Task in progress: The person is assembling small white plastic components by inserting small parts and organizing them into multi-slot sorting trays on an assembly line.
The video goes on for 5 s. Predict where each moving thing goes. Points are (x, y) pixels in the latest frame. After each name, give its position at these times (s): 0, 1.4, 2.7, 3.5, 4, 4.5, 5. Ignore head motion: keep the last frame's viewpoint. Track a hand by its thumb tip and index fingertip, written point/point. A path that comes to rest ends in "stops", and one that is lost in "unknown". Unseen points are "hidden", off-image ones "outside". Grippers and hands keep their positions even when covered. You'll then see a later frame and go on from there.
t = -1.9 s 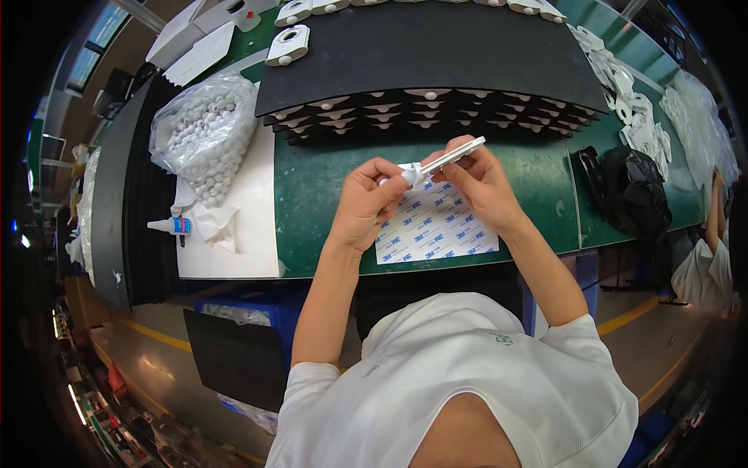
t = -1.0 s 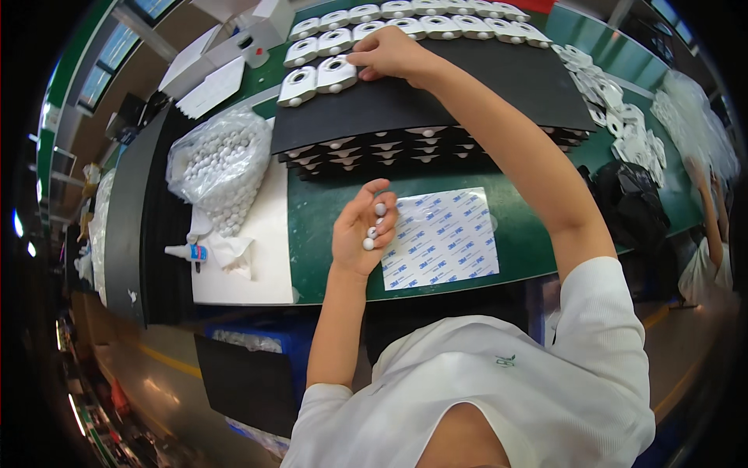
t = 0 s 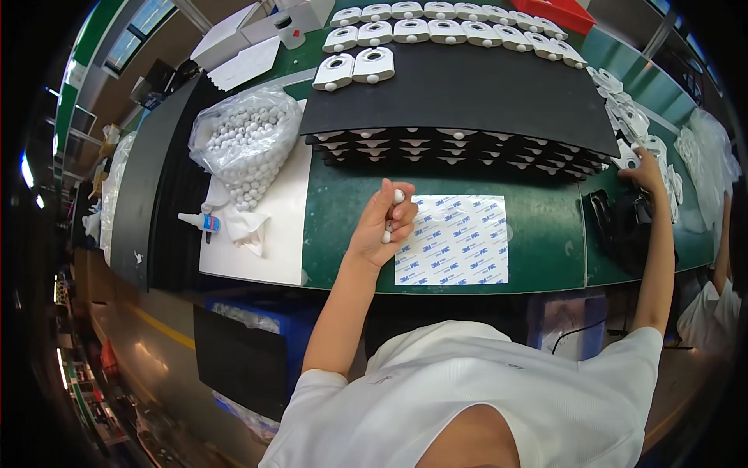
white plastic housing with round hole: (626, 156) (457, 197) (495, 211) (480, 226) (478, 203) (464, 210) (452, 76)
handful of small white balls: (388, 230) (386, 234) (394, 241) (404, 228) (410, 220) (410, 223) hidden
small white ball: (399, 197) (403, 188) (428, 203) (437, 207) (437, 212) hidden hidden
left hand: (382, 181)/(410, 189) (394, 189)/(409, 179) (424, 207)/(428, 195) (436, 215)/(437, 199) (440, 225)/(437, 206) (449, 249)/(442, 209) (430, 212)/(428, 183)
right hand: (625, 170)/(636, 148) (476, 205)/(474, 194) (492, 210)/(497, 204) (486, 226)/(491, 219) (480, 209)/(477, 195) (474, 221)/(468, 200) (469, 78)/(467, 59)

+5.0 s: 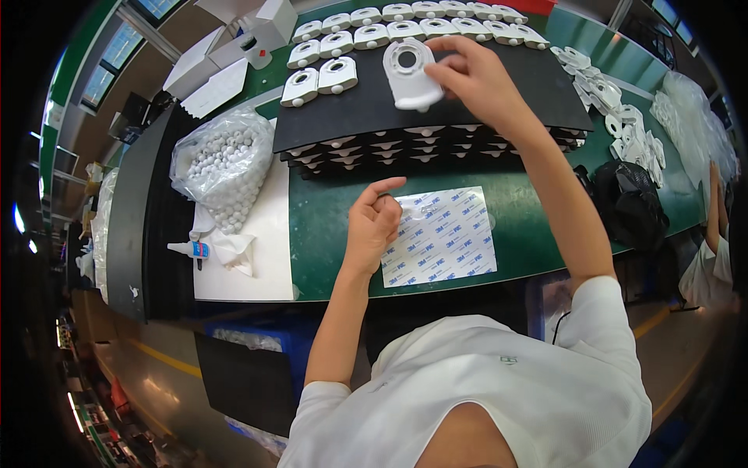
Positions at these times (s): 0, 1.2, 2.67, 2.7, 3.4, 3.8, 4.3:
white plastic housing with round hole: (411, 75) (378, 68) stops
used 3M backing sheet: (438, 236) (438, 236) (432, 225) (431, 225) (425, 203) (528, 195) (601, 356)
left hand: (406, 211)/(402, 184) (208, 148)/(221, 141) (405, 254)/(375, 181) (402, 250)/(375, 180) (381, 224)/(379, 220) (413, 217)/(409, 180) (396, 203)/(395, 184)
right hand: (427, 75)/(424, 56) (493, 276)/(494, 199) (482, 241)/(480, 187) (482, 242)/(481, 192) (481, 198)/(482, 200) (606, 220)/(604, 212) (593, 375)/(588, 378)

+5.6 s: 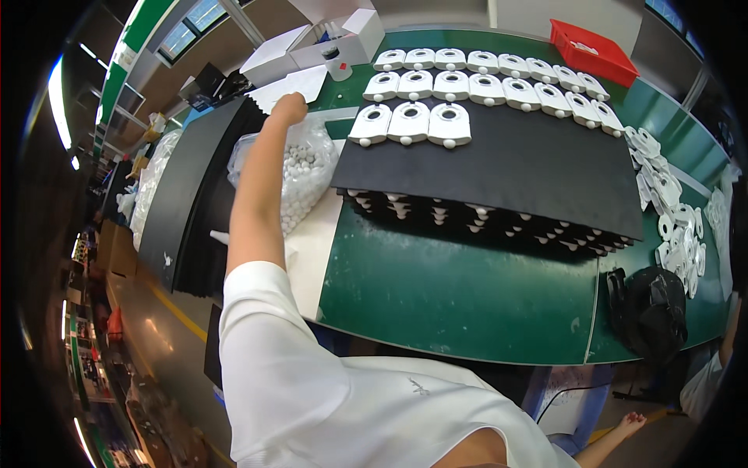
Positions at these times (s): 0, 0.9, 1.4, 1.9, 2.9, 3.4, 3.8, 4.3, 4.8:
long white adhesive dot sheet: (289, 89) (255, 53) (233, 43) (427, 275) (493, 312) (497, 312) (493, 318) (494, 324) (487, 323)
left hand: (301, 107)/(300, 108) (233, 31)/(220, 40) outside (406, 401)/(437, 400) (425, 370)/(439, 357) (443, 372)/(458, 362) (470, 356)/(478, 360) (467, 356)/(468, 361) (467, 359)/(467, 362)
right hand: (646, 417)/(640, 418) (646, 431)/(642, 431) (669, 425)/(665, 425) (599, 418)/(618, 343) (563, 375)/(565, 369) (570, 372)/(573, 363) (563, 377)/(566, 367) (561, 380)/(563, 369) (562, 375)/(567, 360)

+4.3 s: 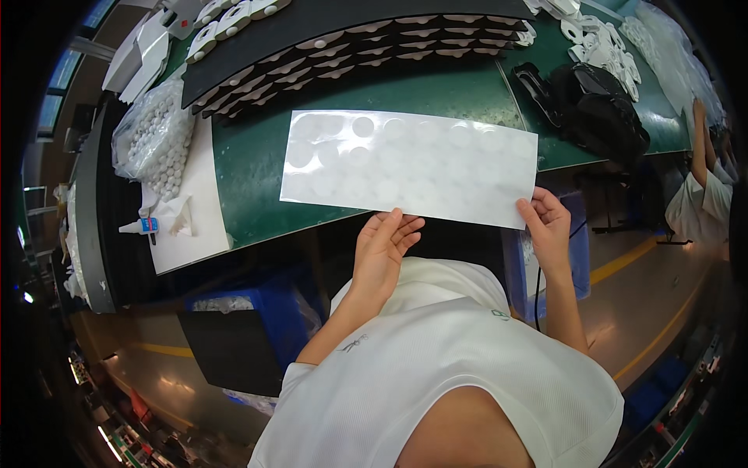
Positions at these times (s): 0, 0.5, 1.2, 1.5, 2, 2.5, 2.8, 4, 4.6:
long white adhesive dot sheet: (409, 165) (405, 168) (404, 168) (395, 168) (351, 159) (288, 185) (244, 229) (100, 235) (110, 220)
short white adhesive sheet: (148, 38) (148, 38) (148, 38) (148, 38) (148, 38) (148, 38) (148, 38) (151, 50) (78, 226)
left hand: (395, 211)/(401, 218) (398, 215)/(402, 220) (399, 218)/(406, 222) (392, 222)/(393, 209) (318, 207)/(322, 187) (258, 243)/(253, 225) (247, 278)/(224, 259) (82, 245)/(90, 243) (68, 247)/(88, 228)
right hand: (522, 202)/(518, 190) (520, 197)/(519, 181) (519, 183)/(523, 161) (516, 181)/(520, 163) (487, 162)/(491, 147) (433, 178)/(424, 160) (365, 198)/(351, 178) (132, 64)/(141, 57) (58, 180)/(66, 184)

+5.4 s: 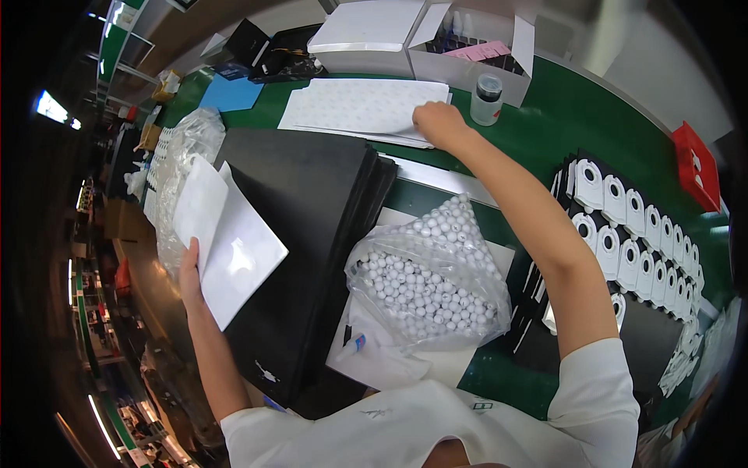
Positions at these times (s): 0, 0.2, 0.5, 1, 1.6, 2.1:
long white adhesive dot sheet: (237, 248) (222, 215) (217, 160) (312, 65) (373, 103) (393, 154)
short white adhesive sheet: (200, 208) (171, 186) (165, 140) (266, 56) (319, 107) hidden
long white adhesive dot sheet: (368, 106) (359, 62) (410, 21) (496, 53) (540, 31) hidden
left hand: (195, 242)/(205, 235) (168, 217)/(172, 201) (163, 169)/(165, 150) (258, 74)/(247, 64) (337, 99)/(348, 117) (300, 40)/(344, 58)
right hand: (417, 127)/(422, 121) (416, 54)/(420, 50) outside outside unknown

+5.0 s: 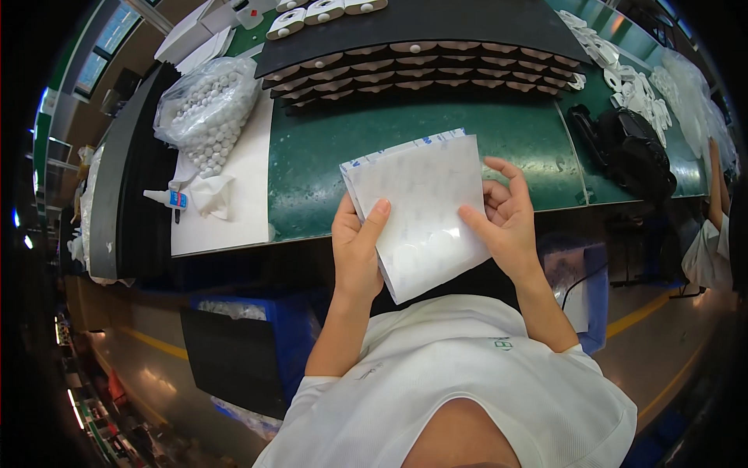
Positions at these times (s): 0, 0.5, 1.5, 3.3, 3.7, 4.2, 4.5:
long white adhesive dot sheet: (418, 215) (425, 225) (422, 217) (460, 138) (460, 142) (459, 144) (461, 150)
left hand: (387, 201)/(388, 181) (387, 199)/(395, 193) (394, 191)/(398, 195) (407, 253)/(444, 177) unknown
right hand: (465, 209)/(479, 169) (479, 151)/(477, 127) (448, 161)/(449, 160) (464, 193)/(453, 180) (455, 195)/(441, 181) (453, 220)/(436, 200) (480, 243)/(467, 239)

